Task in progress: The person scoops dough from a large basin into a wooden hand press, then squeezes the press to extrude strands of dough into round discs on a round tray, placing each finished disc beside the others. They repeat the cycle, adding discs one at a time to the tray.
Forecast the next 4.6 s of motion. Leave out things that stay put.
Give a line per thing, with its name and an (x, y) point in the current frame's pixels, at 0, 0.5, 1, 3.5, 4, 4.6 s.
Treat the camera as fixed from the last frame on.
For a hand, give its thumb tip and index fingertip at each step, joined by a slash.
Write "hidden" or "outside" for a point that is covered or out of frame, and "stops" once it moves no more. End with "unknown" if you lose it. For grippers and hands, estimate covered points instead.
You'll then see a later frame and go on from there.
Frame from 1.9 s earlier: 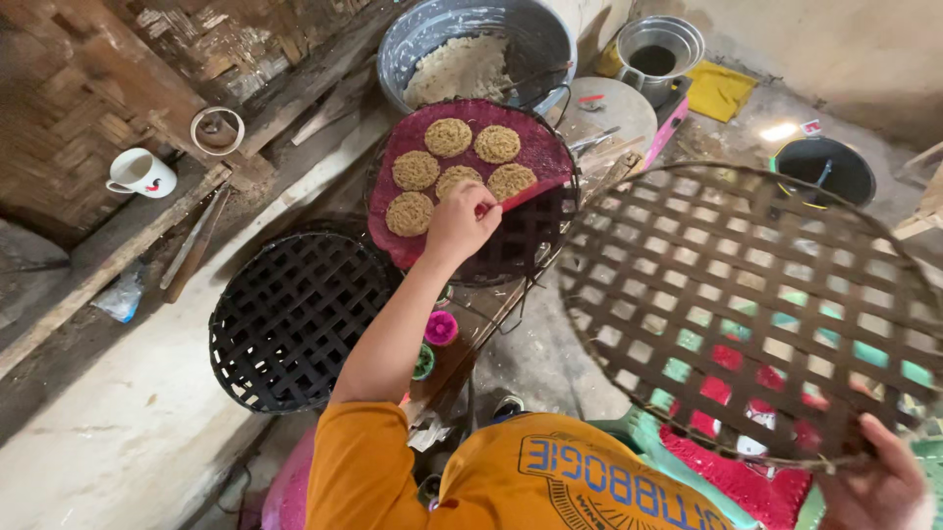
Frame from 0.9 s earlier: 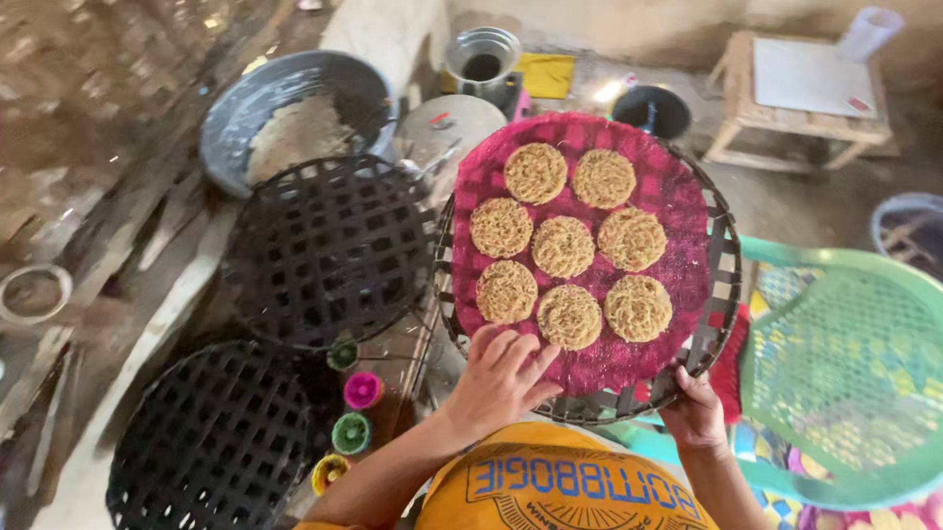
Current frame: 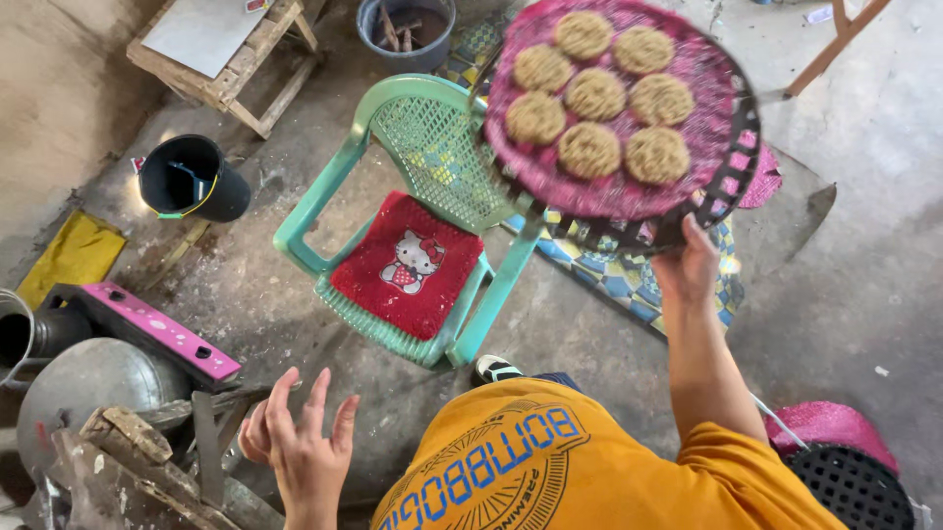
brown woven bamboo tray: (616, 130) (716, 250) (688, 61) outside outside (334, 458)
pink mesh mat with dough discs: (607, 106) (690, 126) hidden hidden hidden hidden
stack of black woven trays: hidden hidden hidden outside outside (403, 461)
left hand: (352, 396)/(324, 375) (319, 424)/(295, 416) (344, 430)/(319, 416) outside outside (455, 455)/(442, 467)
right hand: (690, 210)/(685, 192) (731, 238)/(727, 236) (710, 162)/(716, 141) (218, 329)/(185, 322) (299, 364)/(278, 375) (373, 358)/(362, 363)

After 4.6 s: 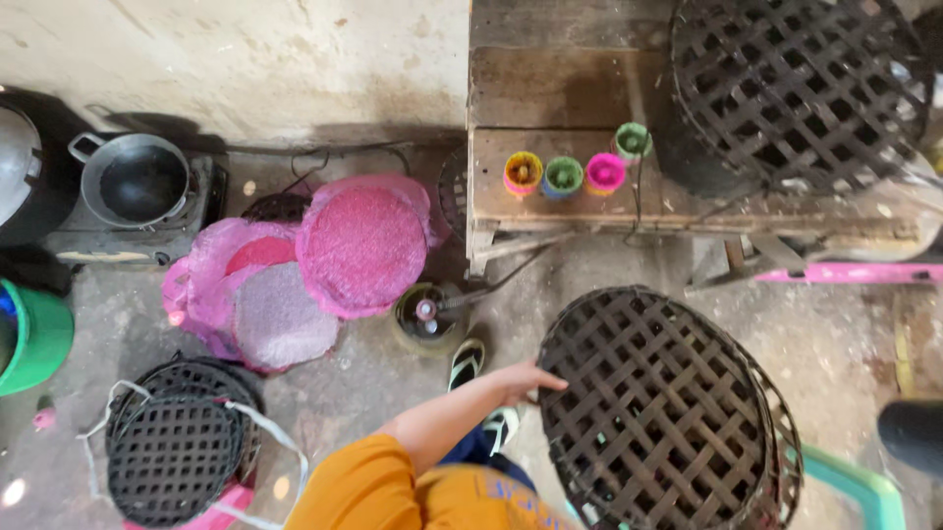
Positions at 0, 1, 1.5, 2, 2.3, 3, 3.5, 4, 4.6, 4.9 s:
brown woven bamboo tray: (774, 442) (457, 184) (456, 179) (445, 171) hidden hidden hidden hidden hidden hidden
stack of black woven trays: (656, 412) (472, 190) (454, 174) (445, 156) (445, 156) hidden hidden hidden hidden hidden
round dark red mesh mat: (362, 247) (362, 247) (367, 246) (337, 168) (428, 213) (803, 61) (795, 77) (785, 71) stops
yellow plastic mold: (522, 172) (522, 172) (522, 172) (522, 172) (522, 172) (522, 172) (522, 172) (522, 172) (501, 181) (553, 139)
left hand: (567, 383)/(565, 358) (460, 306)/(461, 300) (421, 279)/(417, 273) (345, 221)/(335, 192) (480, 286)/(497, 261) (556, 207)/(559, 181) (615, 196)/(624, 176) (566, 172)/(556, 145) (508, 151)/(477, 159) (567, 113)/(542, 106)
right hand: (721, 458)/(719, 437) (569, 252)/(569, 247) (522, 217)/(522, 216) (523, 337)/(528, 328) (487, 247)/(508, 185) outside (913, 22)/outside (934, 45)/(942, 14) outside outside

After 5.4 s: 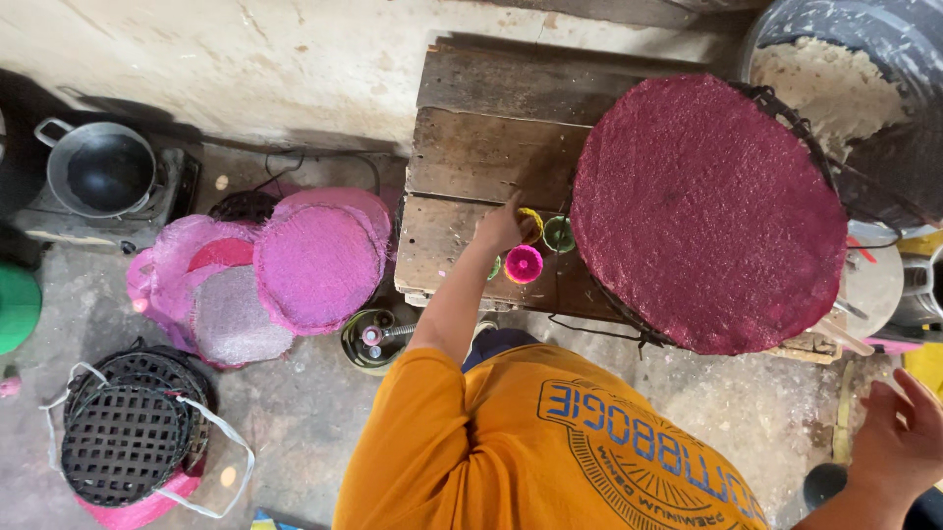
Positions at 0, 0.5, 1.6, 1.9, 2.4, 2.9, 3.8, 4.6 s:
wooden press barrel half: hidden hidden (756, 283) (748, 283) (923, 253) (626, 349) (496, 396) (557, 437)
wooden press plunger half: hidden hidden (742, 316) (742, 314) outside (580, 321) (444, 409) (498, 442)
left hand: (541, 216)/(524, 179) (487, 242)/(478, 229) (486, 231)/(464, 216) (499, 280)/(483, 262) (815, 305)/(850, 240) (625, 259)/(587, 239) (523, 350)/(509, 346) (476, 363)/(444, 325)
right hand: (880, 387)/(899, 375) (852, 383)/(868, 371) (760, 327)/(813, 263) (773, 344)/(791, 290) outside/(910, 307) (777, 274)/(775, 251) (717, 283)/(711, 273) (698, 314)/(689, 277)

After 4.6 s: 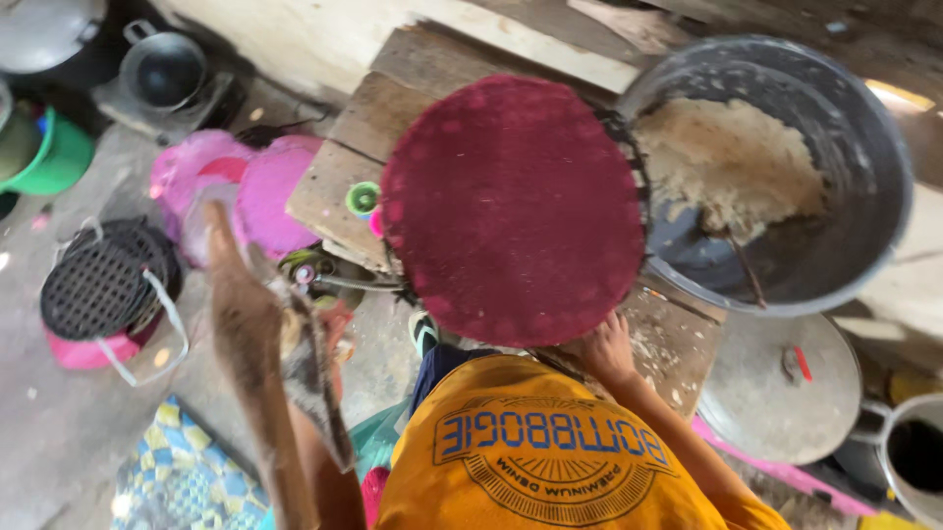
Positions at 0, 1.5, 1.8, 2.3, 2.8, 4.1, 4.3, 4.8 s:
wooden press barrel half: (309, 368) (412, 216) (505, 237) (558, 278) (528, 265) (519, 273) (526, 260) (555, 271)
wooden press plunger half: (250, 346) (442, 214) (543, 220) (582, 258) (548, 248) (536, 276) (543, 259) (571, 270)
left hand: (244, 264)/(204, 208) (441, 239)/(420, 203) (507, 283)/(501, 167) (441, 106)/(509, 86) (411, 102)/(468, 84) (427, 125)/(470, 130) (431, 102)/(473, 104) (446, 94)/(519, 90)
right hand: (550, 342)/(555, 304) (532, 338)/(525, 286) (609, 295)/(556, 283) (660, 295)/(623, 322) (617, 289)/(603, 334) (598, 328)/(609, 363) (601, 303)/(615, 337) (646, 326)/(639, 358)

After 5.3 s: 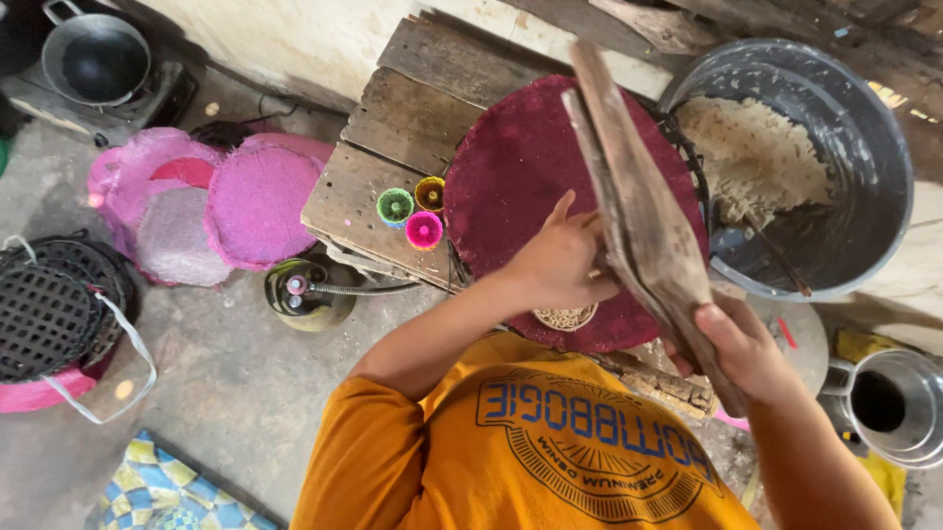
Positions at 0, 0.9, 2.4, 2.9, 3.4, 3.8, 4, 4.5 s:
wooden press barrel half: (616, 236) (804, 188) (343, 296) (358, 295) (474, 204) (728, 230) (749, 208) (702, 168)
wooden press plunger half: (656, 228) (840, 166) (348, 278) (340, 283) (473, 164) (903, 190) (902, 250) outside
white plastic ring: (564, 302) (564, 302) (576, 286) (534, 243) (549, 234) stops
left hand: (613, 286)/(620, 227) (512, 248)/(508, 174) (384, 245)/(374, 213) (375, 246)/(366, 216) (507, 212)/(489, 183) (662, 236)/(679, 209) (681, 219)/(691, 206) (745, 206)/(773, 165)
right hand: (707, 306)/(669, 314) (808, 219)/(786, 237) (610, 279)/(617, 281) (567, 235)/(577, 235) (602, 175)/(635, 102) (826, 220)/(856, 187) (896, 193)/(920, 173) outside

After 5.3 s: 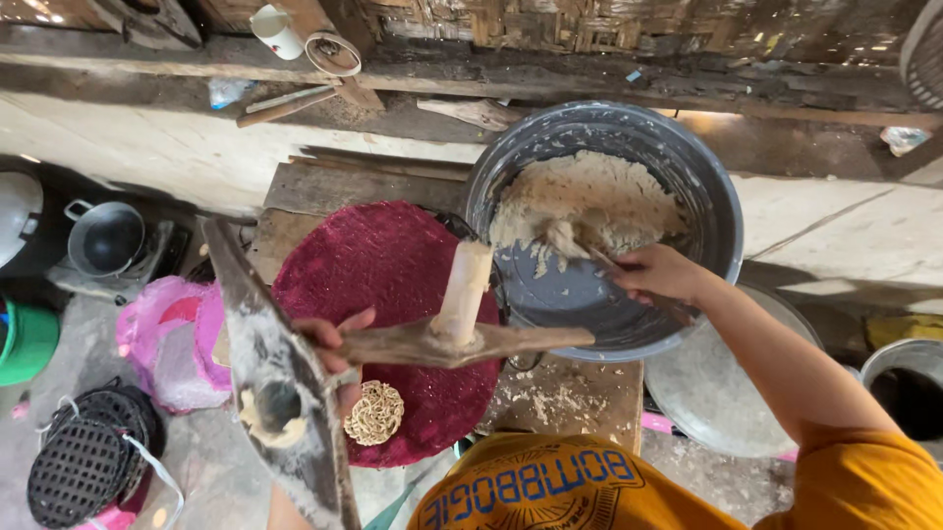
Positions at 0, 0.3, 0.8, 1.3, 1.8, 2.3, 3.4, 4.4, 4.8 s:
wooden press barrel half: (277, 400) (300, 409) (311, 419) (407, 322) (576, 248) (551, 239) (506, 239) (533, 246) (549, 246)
wooden press plunger half: (457, 339) (464, 344) (464, 353) (513, 345) (571, 313) (576, 279) (551, 301) (559, 301) (568, 296)
wooden spoon: (619, 271) (575, 227) (562, 255) (634, 214) (707, 141) (629, 165) (612, 165) (617, 172) (655, 140)
left hand: (351, 377)/(324, 364) (373, 395)/(349, 378) (379, 421)/(356, 383) (447, 357)/(432, 301) (571, 257)/(573, 220) (542, 200)/(530, 182) (522, 206)/(526, 177) (531, 214)/(520, 187) (536, 213)/(528, 187)
right hand: (612, 281)/(604, 274) (586, 238)/(581, 231) (570, 275)/(558, 267) (666, 223)/(651, 207) (766, 140)/(740, 99) (709, 159)/(679, 135) (679, 155)/(689, 136) (686, 156)/(702, 121) (608, 177)/(608, 167)

